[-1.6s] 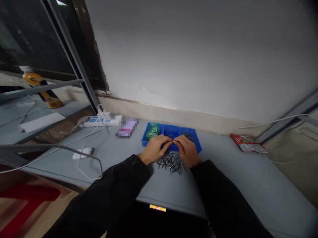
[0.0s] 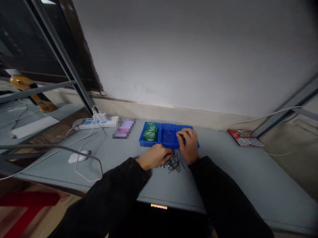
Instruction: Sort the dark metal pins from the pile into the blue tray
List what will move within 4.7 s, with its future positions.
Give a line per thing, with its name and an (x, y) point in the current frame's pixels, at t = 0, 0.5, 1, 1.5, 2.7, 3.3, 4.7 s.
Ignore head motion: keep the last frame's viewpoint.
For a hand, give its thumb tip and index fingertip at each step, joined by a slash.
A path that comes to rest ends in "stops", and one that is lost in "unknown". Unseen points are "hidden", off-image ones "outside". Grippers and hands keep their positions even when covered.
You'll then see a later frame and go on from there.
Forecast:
dark metal pin: hidden (173, 153) (170, 139) (170, 139) (169, 139) (172, 140) hidden
left hand: (172, 156)/(171, 158) (172, 155)/(171, 155) (170, 143)/(170, 142) (169, 143)/(170, 142) (169, 142)/(169, 143) (169, 142)/(170, 143) (168, 157)/(169, 159)
right hand: (179, 135)/(177, 135) (177, 136)/(175, 137) (174, 142)/(169, 141) (171, 143)/(167, 142) (172, 141)/(170, 141) (175, 139)/(173, 142) (176, 137)/(174, 138)

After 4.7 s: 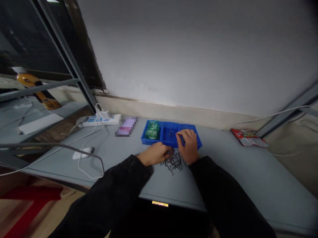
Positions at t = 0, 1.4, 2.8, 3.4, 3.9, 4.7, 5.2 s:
dark metal pin: (171, 153) (172, 139) (157, 157) (158, 157) (158, 157) (173, 142) (171, 138)
left hand: (170, 155)/(171, 157) (170, 141)/(170, 141) (155, 136)/(160, 141) (156, 142)/(157, 146) (155, 142)/(158, 145) (173, 145)/(174, 144) (169, 141)/(170, 140)
right hand: (178, 136)/(177, 136) (176, 137)/(177, 143) (162, 158)/(157, 160) (165, 158)/(159, 159) (164, 157)/(160, 158) (173, 141)/(178, 149) (174, 141)/(171, 139)

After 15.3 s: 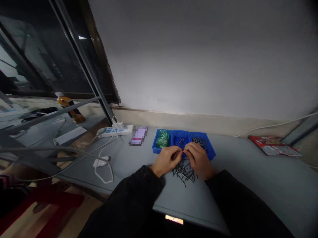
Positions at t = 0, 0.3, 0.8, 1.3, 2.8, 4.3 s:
dark metal pin: hidden hidden hidden (176, 160) (182, 147) (181, 148)
left hand: (182, 154)/(182, 156) (181, 153)/(181, 156) (181, 152)/(182, 153) (176, 159)/(177, 161) (180, 148)/(181, 148) (179, 150)/(181, 150)
right hand: (185, 151)/(184, 153) (185, 150)/(184, 153) (186, 149)/(185, 152) (192, 142)/(190, 140) (184, 151)/(182, 151) (183, 151)/(181, 149)

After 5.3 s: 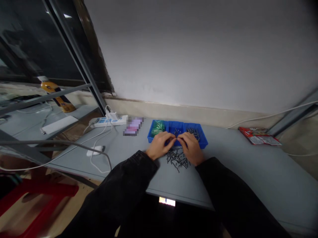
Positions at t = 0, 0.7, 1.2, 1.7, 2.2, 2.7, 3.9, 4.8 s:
dark metal pin: (176, 138) (177, 138) (177, 138) (179, 137) (192, 131) hidden hidden hidden
dark metal pin: hidden hidden hidden hidden hidden (176, 153) (176, 140) (175, 140)
left hand: (175, 140)/(175, 140) (175, 140)/(175, 140) (175, 140)/(175, 140) (174, 138)/(174, 139) (174, 141)/(174, 142) (175, 155)/(174, 156) (175, 141)/(174, 141) (174, 142)/(175, 142)
right hand: (179, 139)/(177, 141) (179, 139)/(177, 140) (179, 139)/(178, 140) (182, 136)/(181, 140) (194, 132)/(191, 131) (185, 134)/(183, 135) (178, 140)/(179, 144) (177, 141)/(176, 143)

